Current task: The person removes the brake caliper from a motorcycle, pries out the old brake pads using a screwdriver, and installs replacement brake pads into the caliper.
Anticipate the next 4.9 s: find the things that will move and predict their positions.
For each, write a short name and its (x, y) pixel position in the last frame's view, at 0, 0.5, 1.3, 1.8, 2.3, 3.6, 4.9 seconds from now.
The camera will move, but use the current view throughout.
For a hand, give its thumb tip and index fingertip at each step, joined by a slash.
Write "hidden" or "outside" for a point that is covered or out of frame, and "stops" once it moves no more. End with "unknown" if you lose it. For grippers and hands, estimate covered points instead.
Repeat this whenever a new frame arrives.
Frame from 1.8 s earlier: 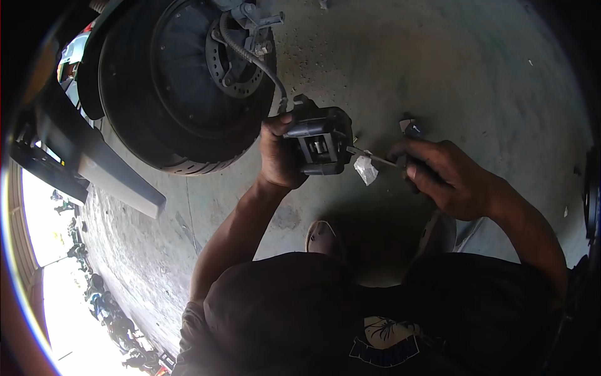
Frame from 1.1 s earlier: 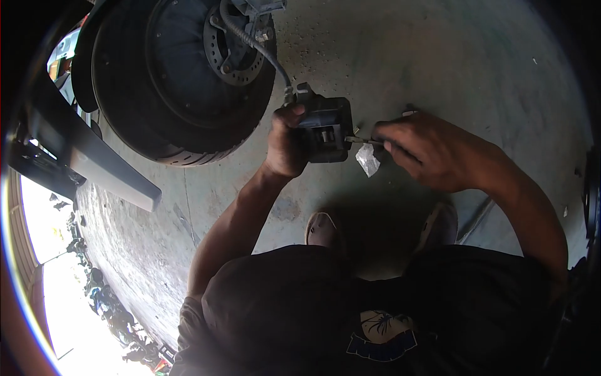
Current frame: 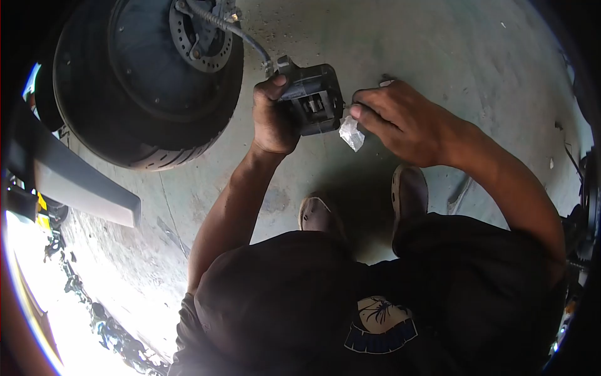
black brake caliper: (311, 99) (314, 92) (325, 86) (321, 89) (313, 94) (295, 114) (275, 123)
yellow and black screwdriver: hidden hidden hidden (410, 69) hidden hidden (317, 165)
metal pad retaining pin: (346, 106) (349, 94) (354, 90) hidden hidden (340, 108) (338, 111)
left hand: (272, 74)/(314, 67) (279, 62)/(314, 61) (296, 55)/(324, 58) (294, 62)/(327, 69) (294, 71)/(317, 71) (280, 101)/(284, 95) (268, 109)/(270, 105)
right hand: (357, 116)/(371, 121) (370, 104)/(376, 105) (373, 100)/(380, 97) (352, 98)/(365, 89) (361, 129)/(362, 123) (343, 113)/(348, 114) (284, 194)/(275, 193)

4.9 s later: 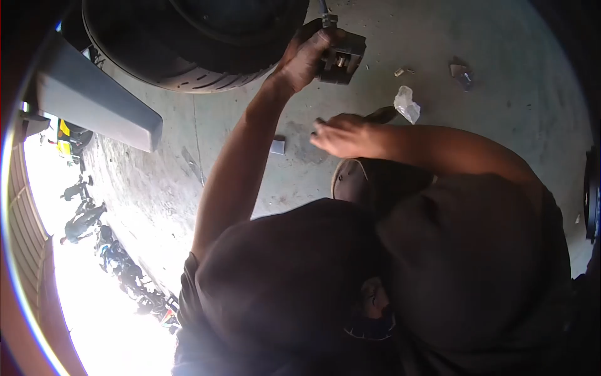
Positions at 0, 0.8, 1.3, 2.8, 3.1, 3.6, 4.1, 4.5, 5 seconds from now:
black brake caliper: (340, 55) (327, 60) (395, 51) (423, 31) (390, 49) (403, 26) (404, 26) (412, 33) (392, 31)
yellow and black screwdriver: (371, 119) (414, 109) hidden (539, 51) (524, 64) (487, 95) (465, 91) (459, 117) (430, 30)
dark hex key: hidden hidden hidden (513, 26) (527, 37) hidden hidden hidden hidden
left hand: (337, 36)/(337, 37) (314, 42)/(329, 40) (328, 10)/(393, 13) outside/(439, 11) outside/(406, 13) outside/(405, 10) outside/(411, 11) outside/(427, 17) outside/(398, 8)
right hand: (325, 140)/(316, 136) (346, 119)/(351, 112) (447, 156)/(450, 145) unknown

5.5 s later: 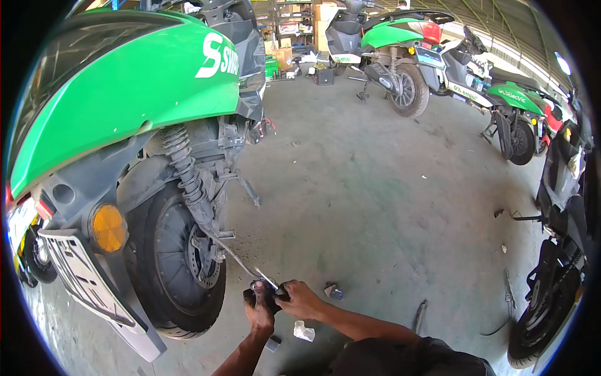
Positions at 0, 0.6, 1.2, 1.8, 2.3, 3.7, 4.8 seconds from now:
black brake caliper: (266, 295) (257, 293) (250, 291) (265, 294) (277, 291) (256, 308) (261, 306)
yellow and black screwdriver: (281, 292) (279, 294) (291, 305) (324, 332) stops
left hand: (256, 283)/(263, 288) (256, 282)/(252, 283) (252, 280)/(252, 280) (277, 299)/(263, 285) (288, 298)/(274, 283) (263, 325)/(256, 303) (263, 314)/(274, 309)
right hand: (275, 298)/(284, 296) (271, 290)/(273, 297) (283, 311)/(289, 316) (333, 299)/(336, 284) (295, 304)/(287, 281) (275, 296)/(267, 295) (272, 300)/(267, 298)

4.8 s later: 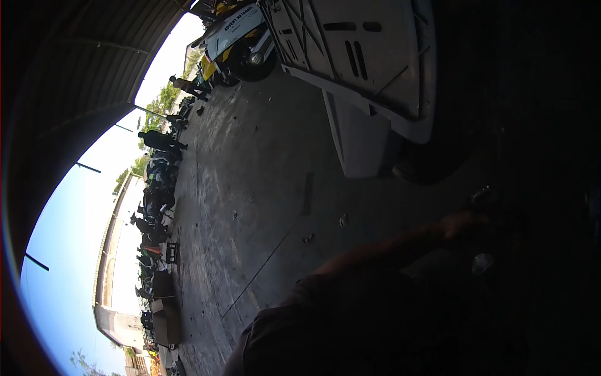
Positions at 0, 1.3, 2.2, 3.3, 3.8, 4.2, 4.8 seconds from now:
black brake caliper: (488, 209) (487, 212) (480, 218) (494, 213) (493, 213) (493, 214) (509, 212)
left hand: (484, 219)/(493, 223) (483, 215)/(491, 221) (483, 218)/(492, 204) (492, 189)/(491, 193) (492, 190)/(488, 190) (497, 190)/(494, 192) (499, 229)/(506, 192)
right hand: (509, 216)/(503, 208) (498, 209)/(489, 203) (500, 228)/(504, 212) (484, 229)/(507, 206) (500, 222)/(508, 208) (502, 220)/(508, 212) (507, 233)/(521, 208)

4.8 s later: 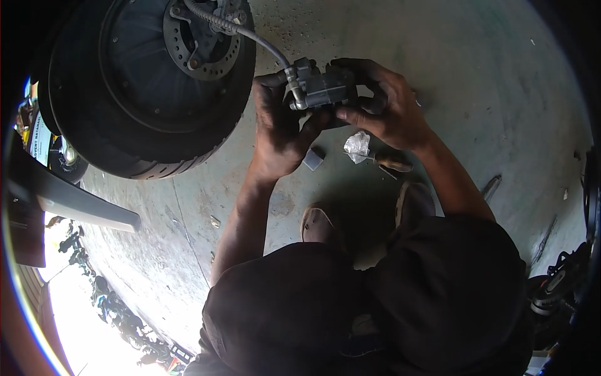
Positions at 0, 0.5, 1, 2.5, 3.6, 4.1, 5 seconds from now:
black brake caliper: (321, 89) (315, 97) (299, 123) (271, 146) (277, 135) (293, 43) (293, 43)
yellow and black screwdriver: (383, 161) (383, 161) (383, 161) (383, 161) (383, 161) (393, 141) (432, 153)
left hand: (325, 120)/(294, 75) (323, 111)/(305, 80) (296, 139)/(286, 83) (253, 163)/(272, 115) (294, 160)/(252, 104) (300, 131)/(277, 111) (352, 208)/(360, 197)
right hand: (340, 114)/(339, 70) (333, 124)/(340, 79) (334, 113)/(334, 103) (287, 142)/(323, 136) (320, 122)/(318, 110) (404, 154)/(405, 136) (389, 106)/(374, 92)

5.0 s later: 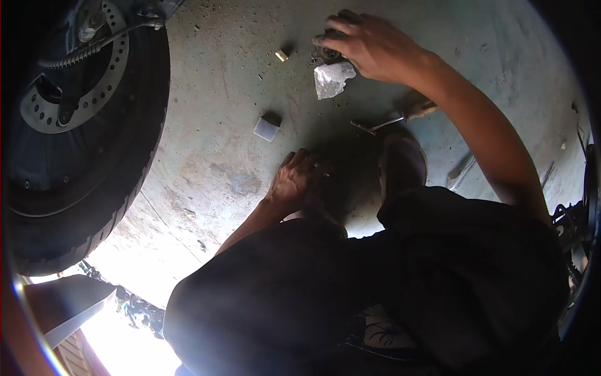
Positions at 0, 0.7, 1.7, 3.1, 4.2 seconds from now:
metal caliper bracket: (319, 171) (289, 146) (321, 134) hidden (296, 139)
worn brake pad: (329, 52) (329, 52) (329, 52) (292, 132) (310, 161)
blue-backed new brake pad: (388, 44) (388, 44) (388, 44) (386, 45) (362, 98)
left hand: (322, 182)/(329, 168) (307, 162)/(298, 135) (316, 135)/(307, 110) (296, 141)/(286, 117) (287, 122)/(287, 104)
right hand: (349, 51)/(324, 36) (317, 161)/(294, 108) (334, 138)/(312, 102) (384, 53)/(391, 30) (367, 101)/(355, 87)

